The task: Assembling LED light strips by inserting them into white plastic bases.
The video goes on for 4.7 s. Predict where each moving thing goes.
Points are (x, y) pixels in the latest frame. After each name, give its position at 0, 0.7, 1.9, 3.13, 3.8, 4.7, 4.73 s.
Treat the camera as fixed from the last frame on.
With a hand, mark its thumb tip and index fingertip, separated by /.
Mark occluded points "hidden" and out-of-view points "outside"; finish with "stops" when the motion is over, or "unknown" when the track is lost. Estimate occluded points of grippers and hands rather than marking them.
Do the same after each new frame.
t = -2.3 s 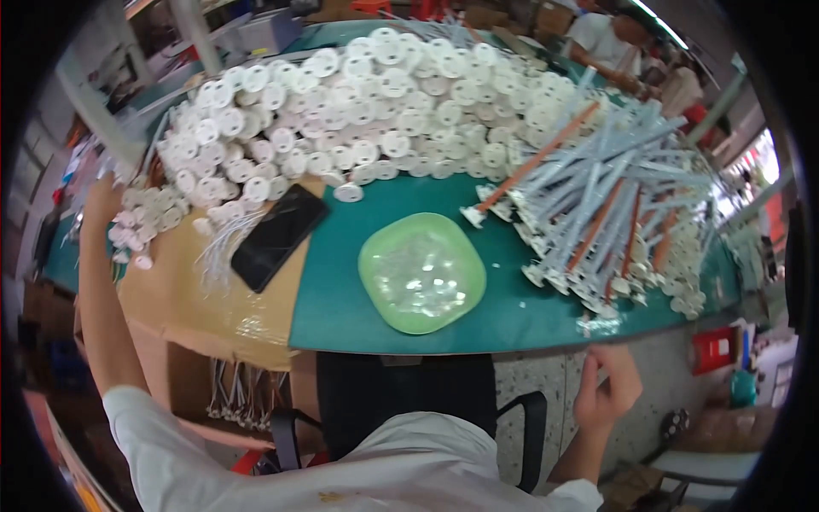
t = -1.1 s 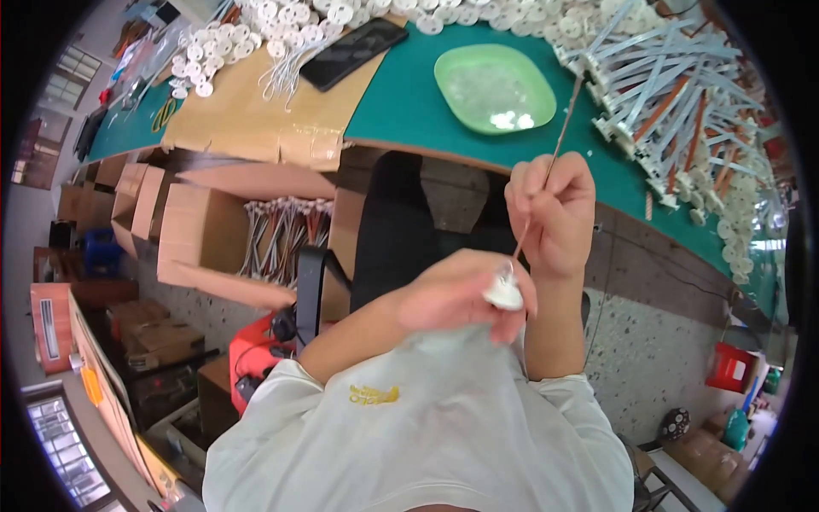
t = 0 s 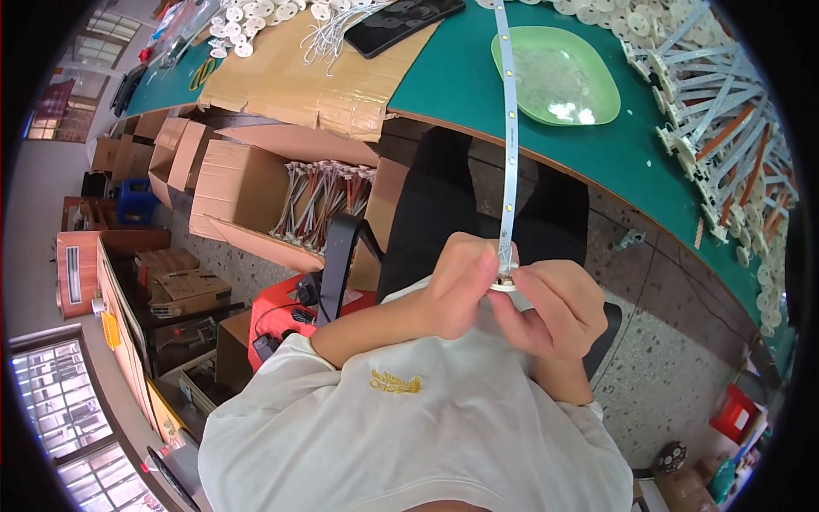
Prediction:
LED strip with white round base: (511, 160) (495, 49) (474, 20) (441, 12) (378, 27) (352, 108) (352, 108)
small clear plastic film: hidden hidden hidden hidden (558, 90) (462, 206) (460, 207)
left hand: (491, 257)/(498, 292) (482, 161)/(477, 180) (443, 93)/(442, 51) (477, 61)/(464, 46) (452, 97)/(465, 64) (392, 188)/(460, 136) (397, 195)/(462, 142)
right hand: (499, 285)/(518, 278) (500, 183)/(497, 175) (442, 55)/(438, 47) (554, 90)/(552, 83) (571, 93)/(564, 88) (478, 215)/(488, 204) (478, 217)/(487, 209)

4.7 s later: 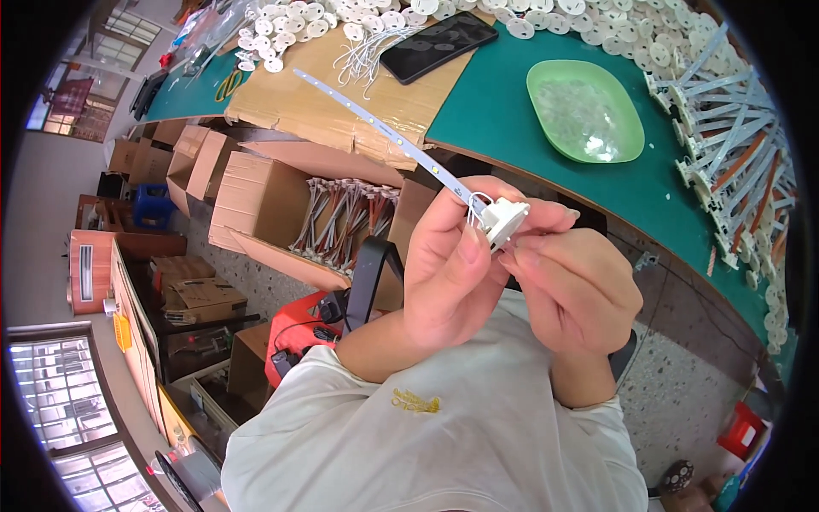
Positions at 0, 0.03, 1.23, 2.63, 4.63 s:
LED strip with white round base: (402, 143) (401, 144) (414, 167) (418, 175) hidden
left hand: (452, 237)/(512, 185) (457, 243)/(514, 191) (472, 253)/(510, 204) (490, 257)/(517, 219) outside
right hand: (521, 257)/(534, 251) (521, 259)/(533, 256) (514, 273)/(518, 255) (517, 263)/(524, 250) (640, 86)/(649, 66)

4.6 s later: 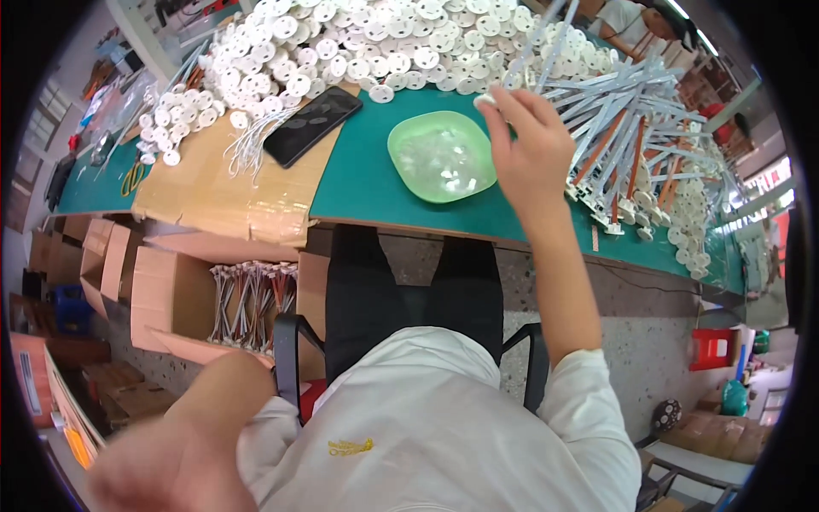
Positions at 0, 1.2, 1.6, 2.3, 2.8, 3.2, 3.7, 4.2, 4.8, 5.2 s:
LED strip with white round base: (525, 54) (385, 188) (210, 243) (262, 224) (272, 228) (296, 240) (307, 237) (325, 223) (297, 226) (314, 214)
small clear plastic film: hidden hidden hidden hidden (434, 231) (425, 290) (428, 296) (430, 309) (407, 300) (414, 292)
left hand: outside (380, 293)/(377, 225) (341, 257)/(348, 233) (365, 254)/(371, 246) (396, 267)/(397, 263) (415, 293)/(416, 298) (420, 303)/(421, 306) (421, 320)/(418, 316) (403, 305)/(398, 308) (408, 298)/(401, 301)
right hand: (487, 118)/(493, 98) (411, 304)/(414, 303) (458, 178)/(452, 159) (443, 159)/(442, 157) (445, 223)/(445, 222) (433, 297)/(429, 290) (434, 305)/(431, 297) (438, 307)/(432, 304) (474, 156)/(475, 148) (427, 275)/(421, 266)

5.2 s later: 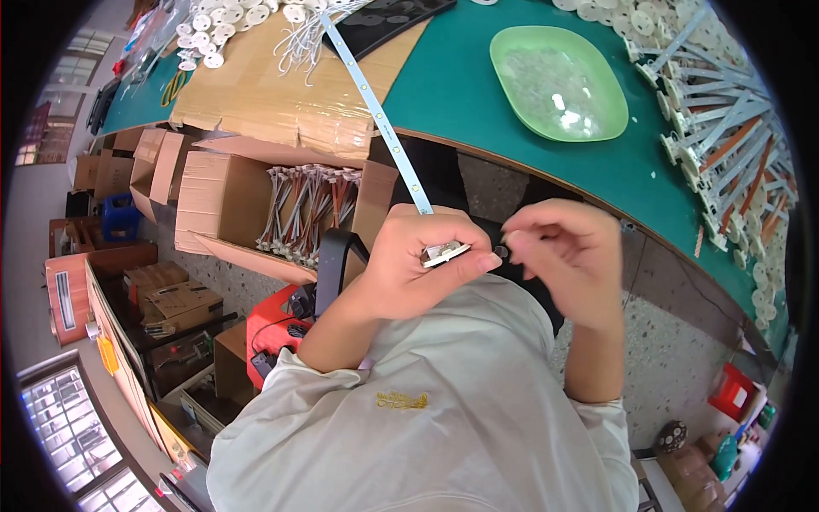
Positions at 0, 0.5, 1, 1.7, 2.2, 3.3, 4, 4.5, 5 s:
LED strip with white round base: (381, 124) (378, 132) (365, 220) (352, 210) (348, 198) outside hidden hidden hidden
LED strip with white round base: (680, 37) (680, 37) (680, 37) (680, 37) (680, 37) (680, 37) (680, 37) (685, 20) (613, 113)
small clear plastic film: (500, 252) (509, 276) hidden hidden hidden hidden hidden hidden hidden
left hand: (491, 259)/(481, 259) (496, 277)/(490, 277) (450, 264)/(490, 259) (441, 270)/(490, 266) (426, 274)/(479, 269) (224, 28)/(220, 32) (273, 16)/outside (466, 97)/(459, 83) (500, 278)/(535, 263)
right hand: (522, 235)/(517, 220) (521, 272)/(516, 270) (494, 286)/(496, 285) (474, 282)/(478, 278) (464, 290)/(469, 285) (564, 242)/(565, 231) (690, 168)/(698, 161) (659, 85)/(658, 74) (487, 306)/(499, 300)

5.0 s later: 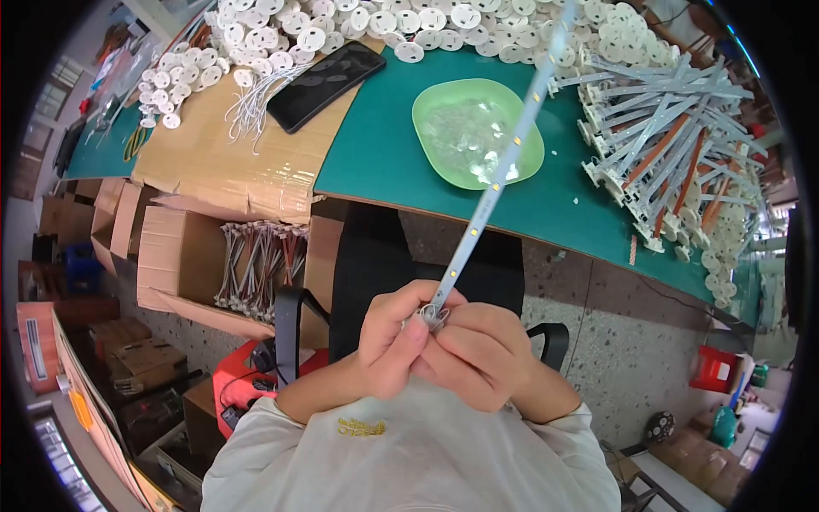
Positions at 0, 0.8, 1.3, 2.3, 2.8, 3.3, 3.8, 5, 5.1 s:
LED strip with white round base: (504, 169) (344, 140) (331, 61) (302, 195) (296, 336) (290, 329) (300, 325) (124, 42) (176, 32)
small clear plastic film: hidden hidden hidden (440, 259) (404, 371) hidden hidden hidden hidden
left hand: (423, 322)/(457, 304) (367, 278)/(391, 231) (359, 118)/(331, 74) (362, 301)/(368, 193) (388, 401)/(396, 329) (396, 373)/(400, 319) (413, 364)/(412, 316) (203, 60)/(216, 64) (193, 47)/(202, 44)
right hand: (422, 346)/(426, 340) (415, 309)/(400, 292) (458, 117)/(453, 107) (469, 246)/(450, 241) (416, 368)/(428, 366) (414, 349)/(413, 345) (424, 332)/(426, 334) (473, 253)/(479, 215) (487, 264)/(490, 238)

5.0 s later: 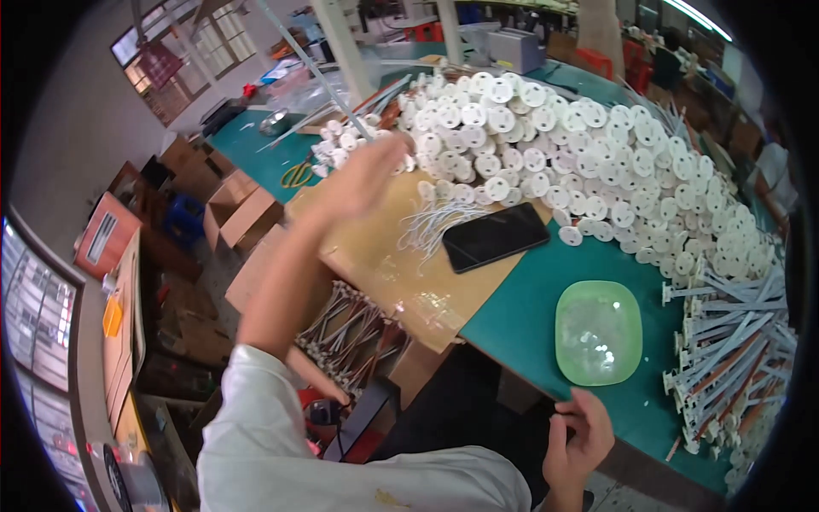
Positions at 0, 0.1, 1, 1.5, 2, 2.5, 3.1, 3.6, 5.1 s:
LED strip with white round base: (326, 84) (371, 99) hidden hidden hidden hidden hidden hidden hidden
LED strip with white round base: hidden hidden hidden (755, 312) (768, 290) (784, 288) (609, 437) (550, 385) (503, 245)
left hand: (400, 156)/(407, 161) (385, 125)/(392, 124) (494, 454)/(505, 439) (555, 328)/(551, 332) unknown
right hand: (555, 420)/(573, 395) (561, 430)/(573, 412) (689, 326)/(694, 323) (780, 291)/(778, 305) (786, 257)/(789, 263) unknown

